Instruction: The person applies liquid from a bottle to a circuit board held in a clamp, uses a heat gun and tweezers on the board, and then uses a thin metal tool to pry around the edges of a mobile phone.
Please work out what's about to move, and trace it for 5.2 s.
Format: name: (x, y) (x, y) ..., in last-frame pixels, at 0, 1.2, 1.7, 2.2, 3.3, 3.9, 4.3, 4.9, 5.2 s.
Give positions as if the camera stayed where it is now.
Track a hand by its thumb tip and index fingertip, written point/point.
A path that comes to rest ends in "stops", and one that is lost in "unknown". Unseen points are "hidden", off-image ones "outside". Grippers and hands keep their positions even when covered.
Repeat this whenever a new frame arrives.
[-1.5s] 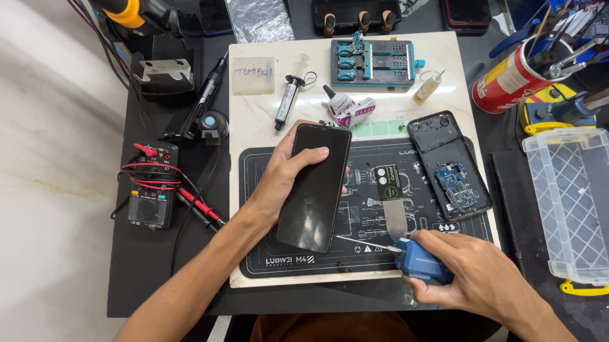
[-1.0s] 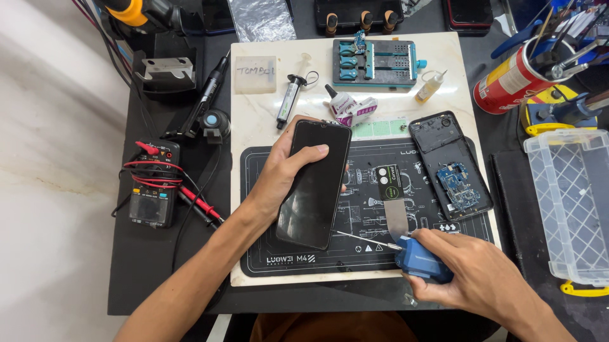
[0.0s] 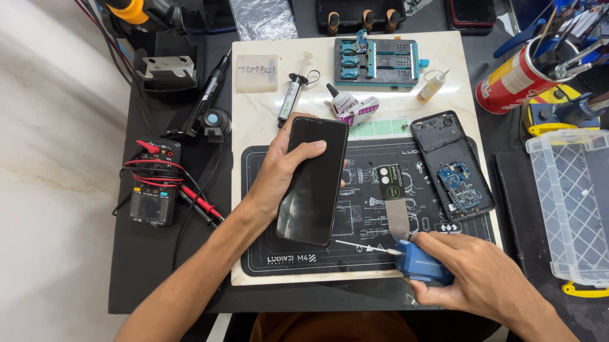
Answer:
black phone screen assembly: (312, 182) (308, 171) (300, 166) (301, 167) (308, 172) (348, 197) (351, 200) (341, 229) (339, 228)
blue electric glue remover tool: (420, 262) (426, 257) (415, 268) (404, 270) (393, 281) (516, 233) (520, 229) (516, 232) (516, 232)
thin metal pry tool with black label: (394, 201) (394, 201) (394, 201) (394, 201) (394, 201) (394, 201) (394, 201) (394, 201) (380, 199)
left hand: (324, 144)/(326, 123) (309, 133)/(311, 116) (278, 124)/(306, 119) (274, 128)/(279, 106) (286, 135)/(285, 111) (348, 166)/(348, 135) (341, 163)/(350, 143) (332, 177)/(329, 177) (328, 187)/(323, 167)
right hand: (409, 285)/(416, 239) (413, 281)/(421, 237) (402, 287)/(408, 256) (387, 287)/(399, 252) (384, 300)/(389, 256) (499, 212)/(541, 195) (502, 211)/(548, 189) (395, 238)/(414, 201) (378, 227)/(386, 189)

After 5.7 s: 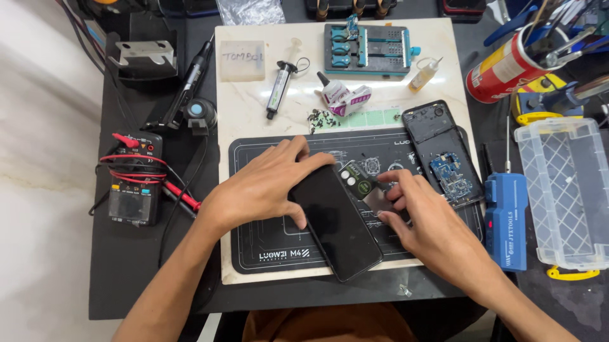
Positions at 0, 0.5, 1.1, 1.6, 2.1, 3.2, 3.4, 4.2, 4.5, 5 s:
black phone screen assembly: (334, 223) (344, 230) (349, 206) (357, 193) (357, 200) (363, 203) (362, 203) (346, 185) (347, 186) (356, 208)
thin metal pry tool with black label: (366, 191) (380, 179) (440, 202) (470, 233) (466, 236) (461, 246) (459, 238) (412, 224) (413, 213) (475, 237)
left hand: (302, 229)/(330, 157) (311, 248)/(347, 171) (333, 229)/(364, 157) (374, 195)/(386, 155) (376, 198)/(387, 171) (390, 200)/(397, 180) (388, 197)/(395, 176) (360, 162)/(365, 145) (365, 171)/(372, 153) (382, 203)/(393, 179)
right hand: (381, 219)/(382, 178) (396, 207)/(400, 194) (391, 209)/(390, 191) (418, 194)/(425, 176) (409, 200)/(420, 189) (407, 202)/(414, 190) (406, 199)/(413, 189) (375, 208)/(381, 208) (375, 212)/(383, 212) (413, 205)/(425, 195)

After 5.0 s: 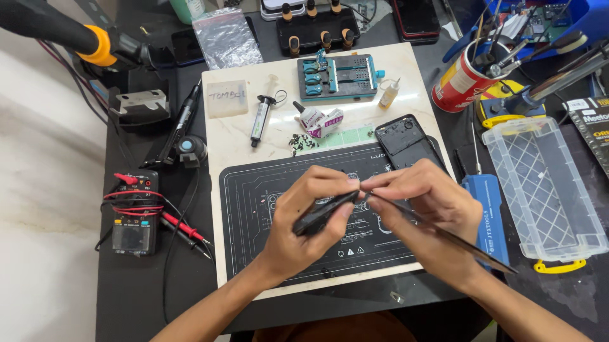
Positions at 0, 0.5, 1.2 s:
black phone screen assembly: (324, 214) (329, 220) (322, 200)
thin metal pry tool with black label: (438, 231) (438, 240) (412, 227)
left hand: (347, 207)/(352, 185) (354, 214)/(358, 190) (341, 193)/(343, 176)
right hand: (376, 207)/(382, 196) (375, 212)/(379, 201) (360, 201)/(364, 197)

